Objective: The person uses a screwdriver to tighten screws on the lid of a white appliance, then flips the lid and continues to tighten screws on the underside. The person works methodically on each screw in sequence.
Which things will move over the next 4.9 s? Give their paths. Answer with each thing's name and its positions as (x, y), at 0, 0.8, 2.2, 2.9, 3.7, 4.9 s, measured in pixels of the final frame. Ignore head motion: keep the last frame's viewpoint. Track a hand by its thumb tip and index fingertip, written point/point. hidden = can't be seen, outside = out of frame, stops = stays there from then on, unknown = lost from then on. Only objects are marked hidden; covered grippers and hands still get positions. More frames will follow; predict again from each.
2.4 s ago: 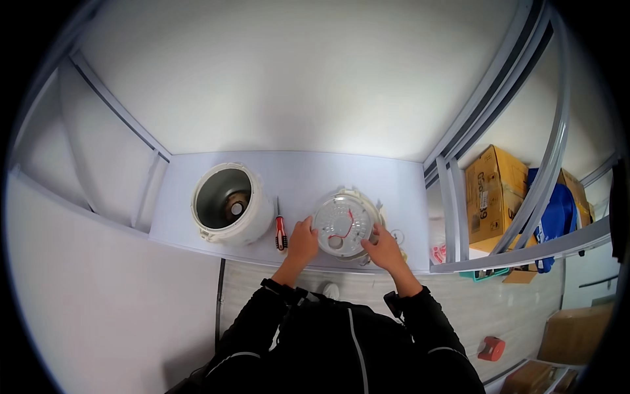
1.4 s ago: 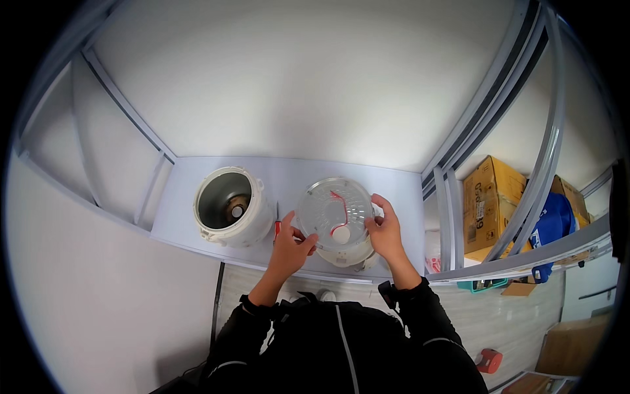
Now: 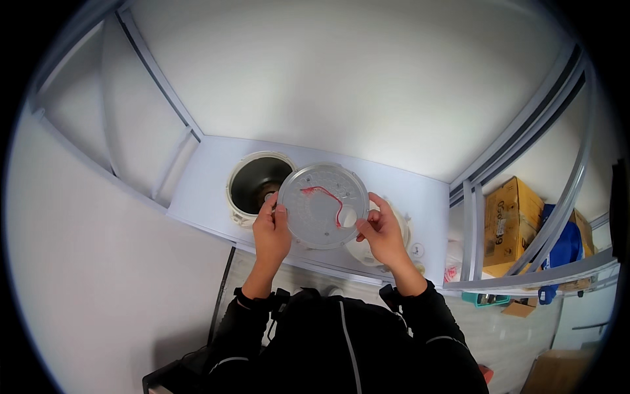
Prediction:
round metal inner lid with red wire: (323, 206) (266, 193) (270, 191) (271, 192) (273, 193) (261, 187)
left hand: (281, 205)/(277, 193) (233, 198)/(231, 187) (241, 199)/(241, 180) (241, 196)/(242, 177) (246, 218)/(241, 183) (260, 209)/(261, 201)
right hand: (356, 223)/(367, 196) (294, 204)/(306, 187) (304, 198)/(315, 185) (306, 200)/(314, 188) (309, 193)/(317, 186) (314, 236)/(324, 225)

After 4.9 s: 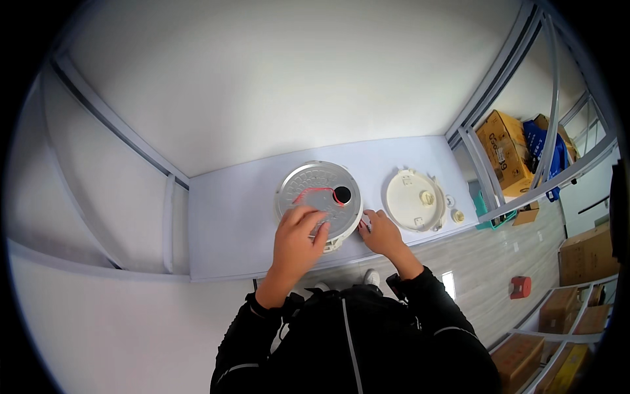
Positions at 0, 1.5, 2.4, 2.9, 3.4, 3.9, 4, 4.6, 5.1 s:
stars-and-stripes screwdriver: (365, 223) (416, 176) (410, 174) (404, 174) (408, 174) (390, 190) (388, 193) (381, 197) (374, 193)
left hand: (324, 225)/(323, 216) (342, 211)/(340, 205) (347, 217)/(348, 211) (349, 219)/(348, 211) (347, 219)/(347, 215) (346, 221)/(344, 215) (347, 220)/(344, 215) (351, 222)/(348, 219) (353, 221)/(351, 218)
right hand: (362, 229)/(366, 214) (443, 172)/(446, 144) (425, 171)/(425, 144) (416, 171)/(416, 144) (418, 172)/(418, 145) (407, 188)/(409, 156) (405, 190)/(407, 158) (395, 197)/(396, 165) (370, 204)/(387, 158)

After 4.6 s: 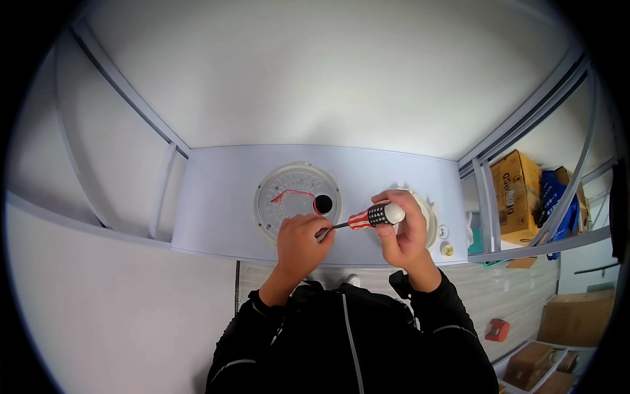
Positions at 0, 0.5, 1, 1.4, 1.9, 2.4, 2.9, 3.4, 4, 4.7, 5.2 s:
stars-and-stripes screwdriver: (361, 220) (355, 214) (347, 212) (347, 207) (349, 211) (351, 211) (349, 213) (345, 216) (352, 217) (343, 214) (346, 213)
right hand: (373, 226)/(383, 193) (344, 226)/(374, 184) (329, 218)/(344, 175) (340, 214)/(345, 170) (351, 216)/(349, 181) (355, 214)/(350, 188) (346, 217)/(349, 181) (336, 227)/(338, 184) (346, 227)/(351, 195) (333, 229)/(342, 181) (333, 228)/(344, 175)

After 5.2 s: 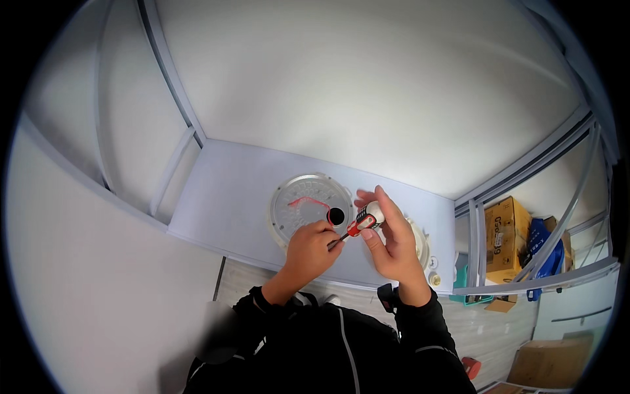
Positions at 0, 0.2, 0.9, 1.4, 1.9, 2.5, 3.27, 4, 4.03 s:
round metal inner lid with red wire: (311, 213) (311, 213) (311, 213) (311, 213) (311, 212) (334, 213) (339, 212) stops
stars-and-stripes screwdriver: (357, 226) (362, 226) (361, 227) (383, 233) (385, 239) (392, 245) stops
white rice cooker body: (311, 216) (311, 216) (311, 216) (311, 216) (311, 216) (334, 217) (339, 216) stops
left hand: (341, 242)/(337, 238) (339, 244)/(337, 238) (341, 242)/(339, 235) (303, 234)/(304, 223) (277, 239)/(277, 224) (339, 256)/(328, 248) (344, 247)/(342, 246) (333, 249)/(333, 249) (332, 249)/(333, 248)
right hand: (349, 236)/(369, 189) (353, 227)/(377, 188) (349, 228)/(375, 198) (377, 227)/(418, 196) (386, 232)/(419, 207) (400, 239)/(437, 217) (397, 234)/(428, 211) (391, 236)/(422, 215) (390, 237)/(422, 215)

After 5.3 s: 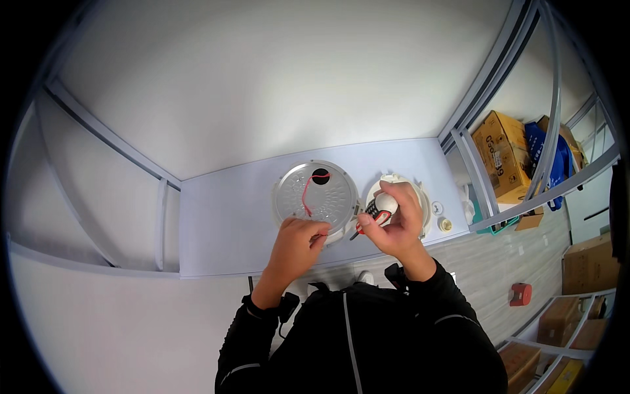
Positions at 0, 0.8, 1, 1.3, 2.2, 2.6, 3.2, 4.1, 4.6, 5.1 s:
stars-and-stripes screwdriver: (372, 217) (345, 222) (343, 222) (344, 222) (333, 223) (333, 224) (331, 221) (347, 219) (360, 213) (361, 207)
left hand: (324, 236)/(327, 228) (326, 238)/(326, 228) (326, 238)/(326, 227) (326, 238)/(326, 227) (326, 239)/(326, 228) (327, 239)/(325, 228) (292, 230)/(287, 212) (319, 247)/(298, 238) (330, 241)/(307, 238) (318, 239)/(306, 227)
right hand: (358, 216)/(379, 183) (341, 233)/(351, 187) (340, 233)/(348, 185) (340, 234)/(348, 185) (332, 235)/(331, 190) (329, 233)/(329, 193) (327, 232)/(324, 191) (339, 229)/(335, 191) (353, 221)/(355, 183) (348, 216)/(362, 169)

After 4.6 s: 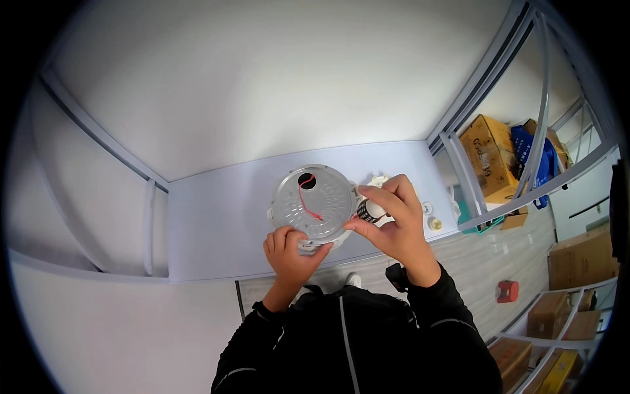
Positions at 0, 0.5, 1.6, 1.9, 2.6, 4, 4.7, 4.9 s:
stars-and-stripes screwdriver: (363, 213) (364, 206) (368, 204) (363, 212) (353, 222) (351, 226) (342, 231) (340, 235)
left hand: (327, 242)/(304, 239) (315, 240)/(303, 228) (308, 231)/(305, 230) (310, 242)/(311, 238) stops
right hand: (356, 221)/(360, 182) (350, 216)/(366, 169) (340, 210)/(375, 177) (339, 223)/(373, 186) (329, 237)/(361, 198) (327, 237)/(360, 202) (323, 249)/(353, 205) (324, 254)/(354, 209)

